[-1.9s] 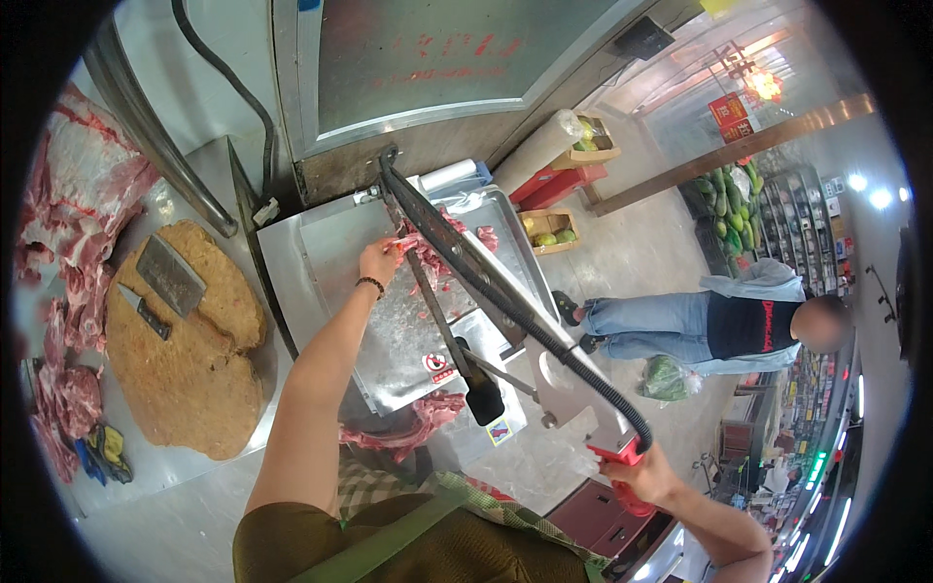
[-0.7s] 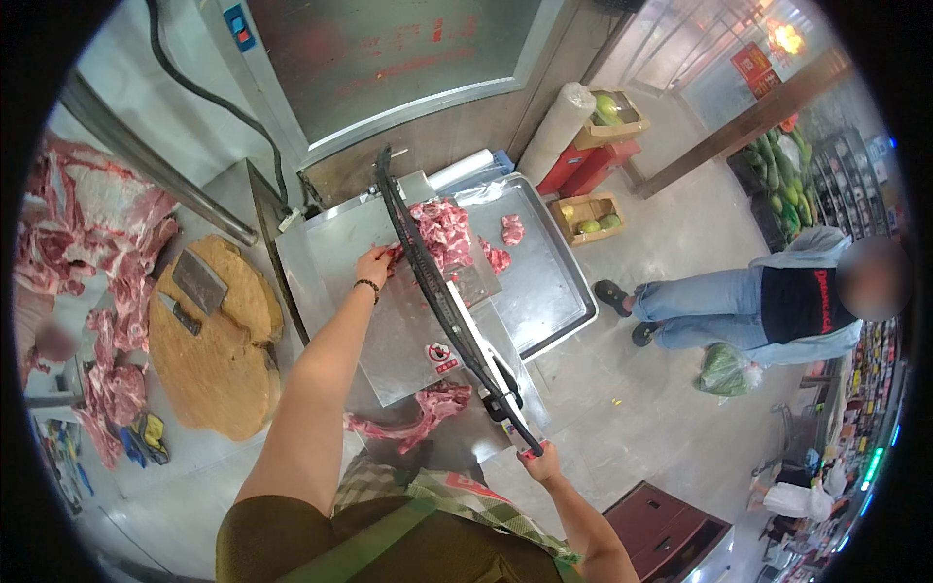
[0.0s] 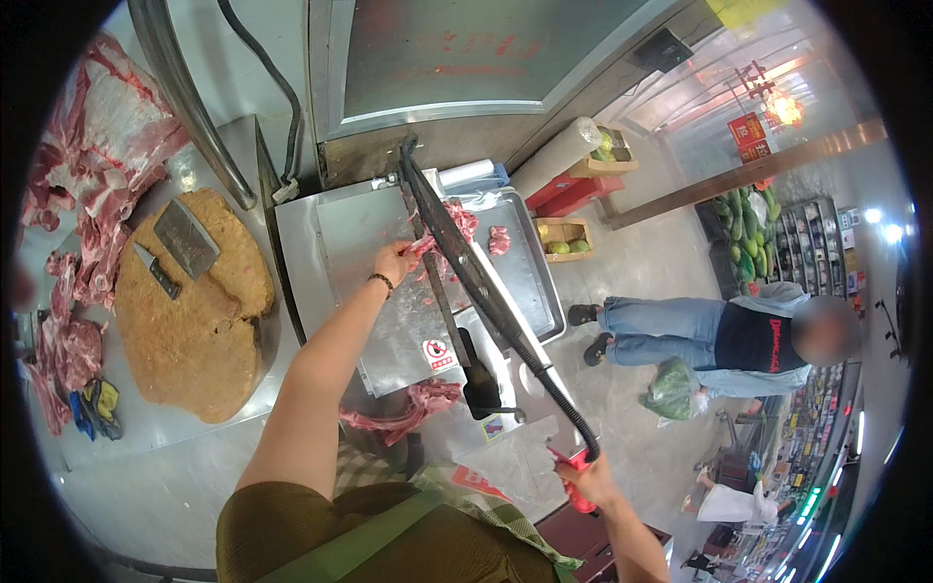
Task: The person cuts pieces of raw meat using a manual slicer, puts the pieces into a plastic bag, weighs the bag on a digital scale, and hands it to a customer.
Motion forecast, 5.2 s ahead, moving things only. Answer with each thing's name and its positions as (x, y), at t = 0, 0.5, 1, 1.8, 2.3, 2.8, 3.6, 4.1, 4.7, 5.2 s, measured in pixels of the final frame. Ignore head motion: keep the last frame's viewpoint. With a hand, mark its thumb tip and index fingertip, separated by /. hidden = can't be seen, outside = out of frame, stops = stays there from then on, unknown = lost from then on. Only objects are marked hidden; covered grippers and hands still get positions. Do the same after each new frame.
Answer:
slicer lever blade with red handle: (500, 303) (552, 314) (573, 337) (570, 331) (563, 326) (518, 327) (438, 315) (462, 315) (516, 304) (548, 303)
long curved raw rib strip: (405, 418) (405, 418) (418, 408) (413, 292) (403, 222) (395, 223) (395, 284) (395, 280) (408, 248) (409, 233)
left hand: (419, 255)/(421, 247) (420, 360)/(421, 355) (388, 421)/(390, 414) (379, 314)/(375, 285) (381, 238)/(370, 229) (372, 241)/(363, 227) (376, 315)/(359, 297) (371, 304)/(363, 281) (383, 269)/(379, 249) (382, 256)/(378, 234)
right hand: (558, 470)/(562, 471) (610, 450)/(613, 443) (620, 442)/(619, 441) (616, 448)/(617, 441) (614, 448)/(615, 443) (571, 469)/(574, 469) (482, 447)/(489, 446) (503, 458)/(509, 457) (574, 468)/(578, 470) (615, 454)/(618, 458)

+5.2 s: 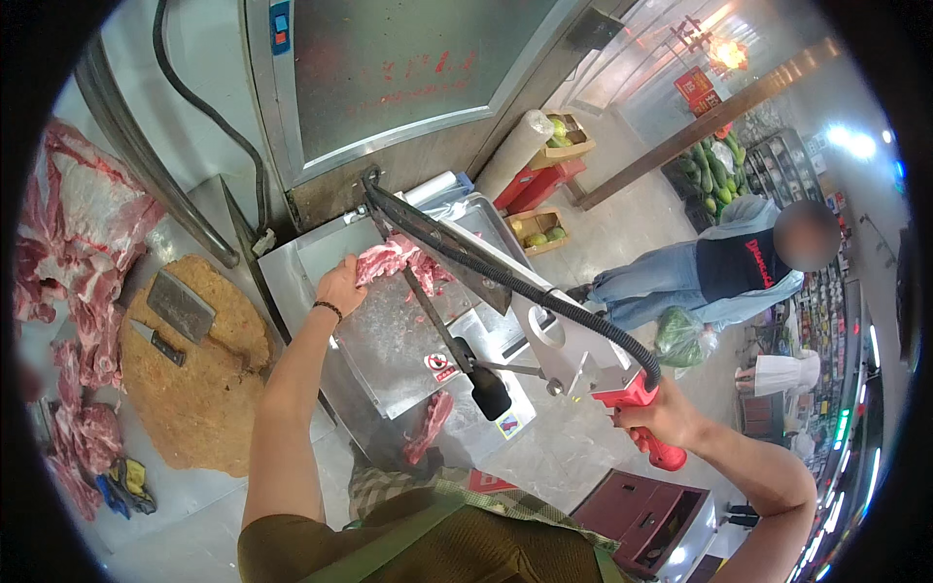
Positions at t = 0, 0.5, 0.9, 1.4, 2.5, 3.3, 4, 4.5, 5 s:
slicer lever blade with red handle: (525, 296) (459, 321) (432, 323) (440, 324) (523, 294) (446, 320) (434, 321) (444, 322) (484, 309)
long curved raw rib strip: (382, 259) (375, 274) (373, 290) (357, 315) (395, 268) (380, 286) (353, 327) (357, 321) (377, 294)
left hand: (362, 286)/(354, 266) (365, 299)/(356, 278) (368, 317)/(353, 300) (349, 343)/(333, 333) (412, 288)/(397, 294) (390, 306)/(377, 304) (347, 350)/(347, 348) (350, 333)/(350, 340) (371, 298)/(368, 308)
right hand: (622, 420)/(627, 424) (543, 452)/(548, 453) (507, 447)/(515, 443) (514, 443)/(518, 440) (622, 417)/(623, 417) (533, 449)/(535, 444) (508, 444)/(510, 437) (523, 447)/(525, 443) (574, 448)/(579, 449)

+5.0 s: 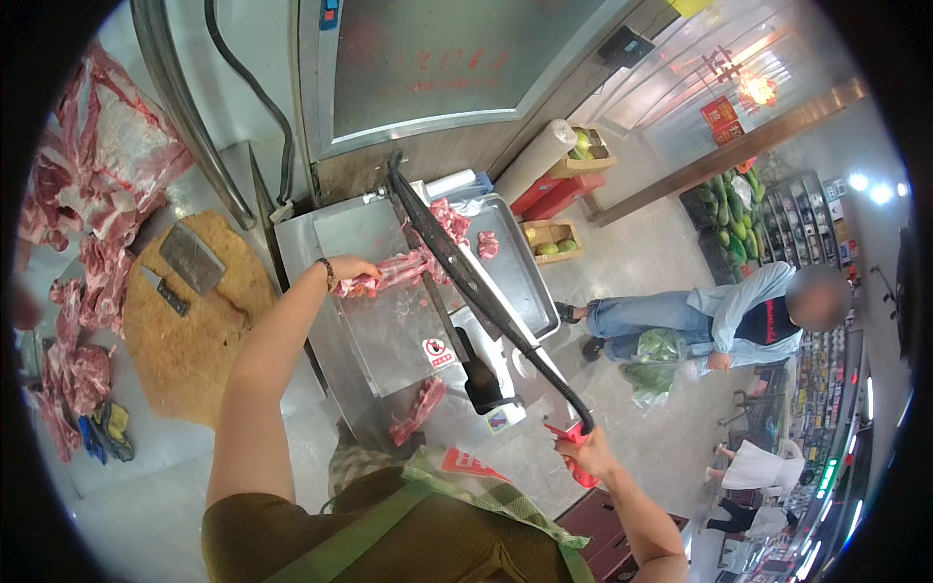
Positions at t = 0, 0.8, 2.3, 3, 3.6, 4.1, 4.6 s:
slicer lever blade with red handle: (488, 299) (509, 290) (459, 307) (514, 283) (494, 301) (440, 311) (431, 308)
long curved raw rib strip: (386, 273) (384, 238) (382, 276) (398, 248) (393, 250) (386, 261) (366, 313)
left hand: (380, 275)/(376, 284) (376, 240)/(371, 249) (362, 288)/(364, 293) (388, 253)/(389, 252) (384, 254)/(385, 257) (379, 267)/(380, 271) (364, 325)/(363, 326)
right hand: (559, 447)/(564, 449) (591, 432)/(598, 436) (517, 448)/(519, 445) (598, 427)/(603, 428) (570, 447)/(575, 451) (502, 446)/(508, 444) (493, 443)/(501, 443)

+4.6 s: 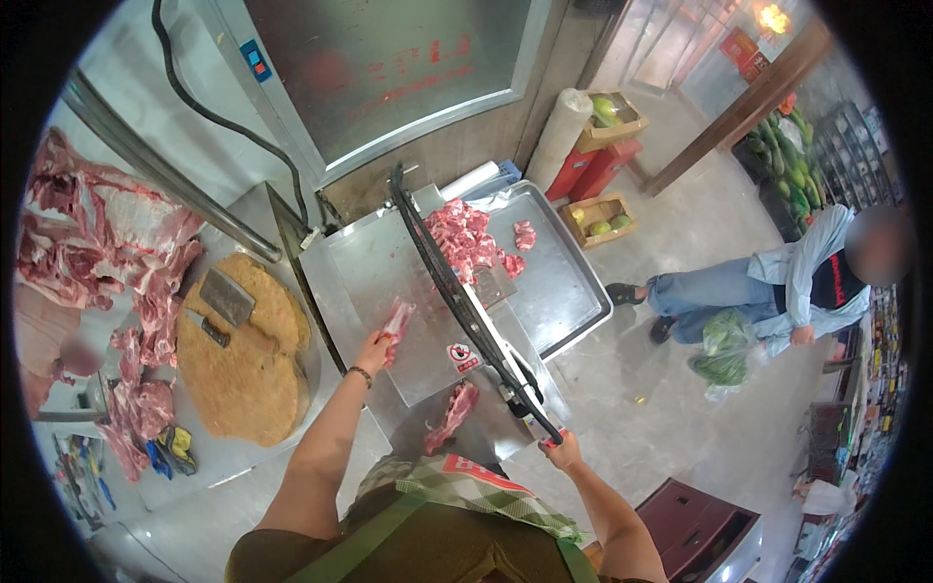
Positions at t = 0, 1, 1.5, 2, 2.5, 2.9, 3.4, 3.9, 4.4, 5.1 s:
slicer lever blade with red handle: (466, 310) (500, 289) (512, 278) (495, 308) (466, 314) (469, 312) (486, 311) (500, 281) (510, 276) (471, 318)
long curved raw rib strip: (395, 324) (429, 266) (435, 254) (423, 262) (407, 272) (413, 306) (430, 301) (435, 247) (432, 246) (409, 259)
left hand: (393, 336)/(394, 337) (417, 268)/(424, 261) (421, 258)/(424, 262) (416, 255)/(420, 257) (403, 269)/(407, 274) (404, 311)/(403, 307) (411, 303)/(413, 296) (426, 250)/(426, 248) (425, 247)/(422, 245) (410, 254)/(408, 251)
right hand: (539, 446)/(548, 445) (594, 455)/(599, 455) (608, 442)/(619, 446) (578, 467)/(584, 464) (542, 447)/(547, 440) (538, 446)/(548, 445) (563, 457)/(570, 457) (594, 452)/(601, 456) (604, 447)/(610, 448) (543, 452)/(552, 447)

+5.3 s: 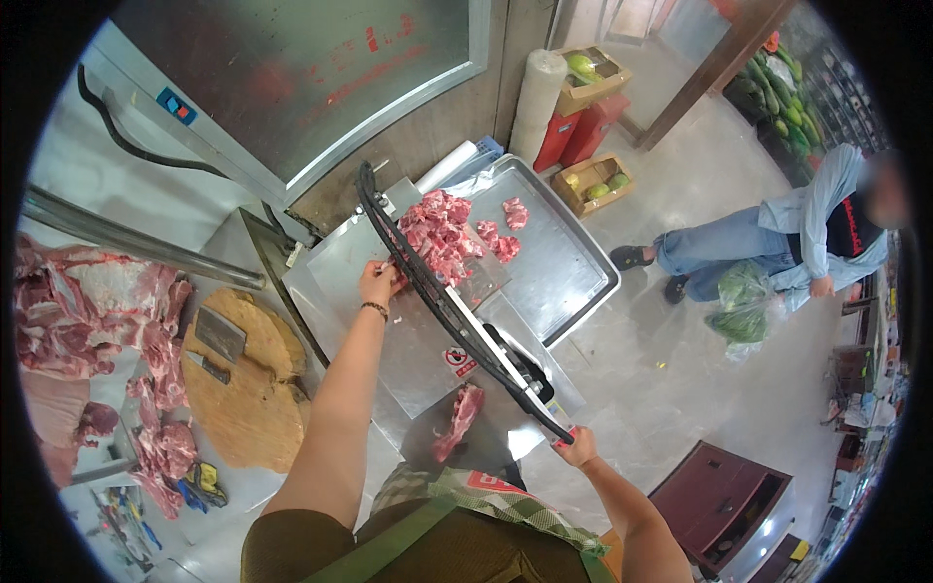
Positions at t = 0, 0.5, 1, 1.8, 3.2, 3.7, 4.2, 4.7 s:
slicer lever blade with red handle: (458, 318) (468, 322) (478, 326) (480, 321) (485, 308) (468, 308) (476, 306) (487, 299)
long curved raw rib strip: (394, 277) (428, 225) hidden hidden hidden hidden hidden hidden
short raw rib strip: (459, 420) (459, 420) (459, 420) (444, 375) (398, 262) (412, 304) (401, 293) (420, 263)
left hand: (392, 267)/(388, 266) (428, 235)/(424, 213) (437, 398)/(432, 387) (432, 410)/(429, 396) (406, 270)/(401, 277) (425, 316)/(421, 327) (395, 318)/(391, 307) (412, 282)/(410, 277)
right hand: (551, 443)/(561, 435) (558, 447)/(570, 444) (567, 458)/(576, 449) (573, 456)/(582, 458) (574, 460)/(583, 453) (555, 441)/(569, 439) (566, 444)/(573, 442) (591, 466)/(598, 469)

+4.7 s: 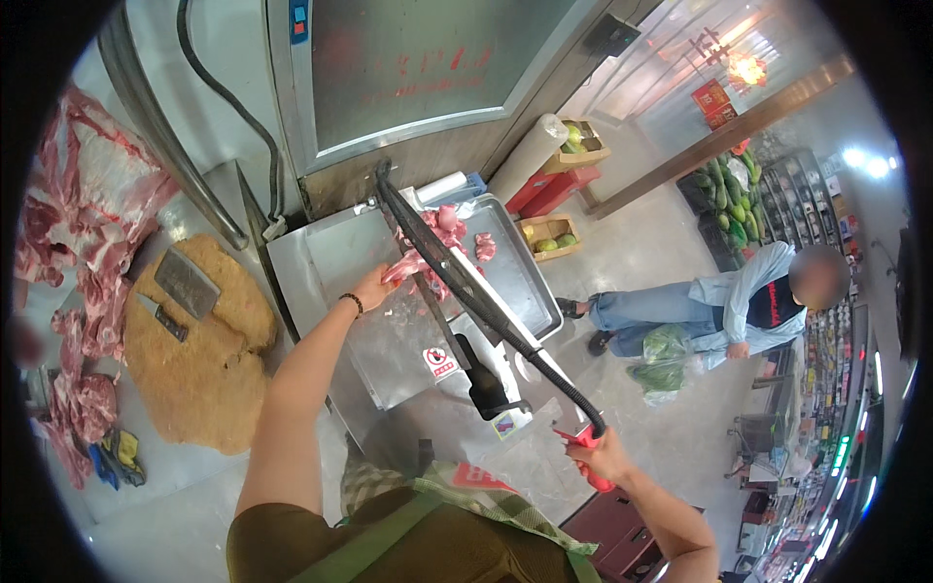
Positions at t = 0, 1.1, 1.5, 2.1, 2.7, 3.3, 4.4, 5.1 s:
slicer lever blade with red handle: (491, 306) (461, 317) (433, 322) (445, 317) (491, 303) (527, 295) (432, 324) (448, 319)
short raw rib strip: (407, 267) (388, 259) (388, 279) (384, 287) (404, 265) (407, 250) (385, 268) (372, 289)
left hand: (398, 282)/(394, 278) (395, 264)/(388, 265) (394, 286)/(390, 286) (373, 292)/(370, 285) (390, 262)/(390, 258) (400, 244)/(399, 243) (387, 261)/(384, 257) (366, 291)/(372, 278)
right hand: (571, 451)/(576, 454) (540, 463)/(545, 458) (505, 453)/(515, 450) (515, 453)/(520, 447) (576, 453)/(580, 455) (614, 430)/(619, 433) (502, 454)/(513, 452) (525, 461)/(532, 456)

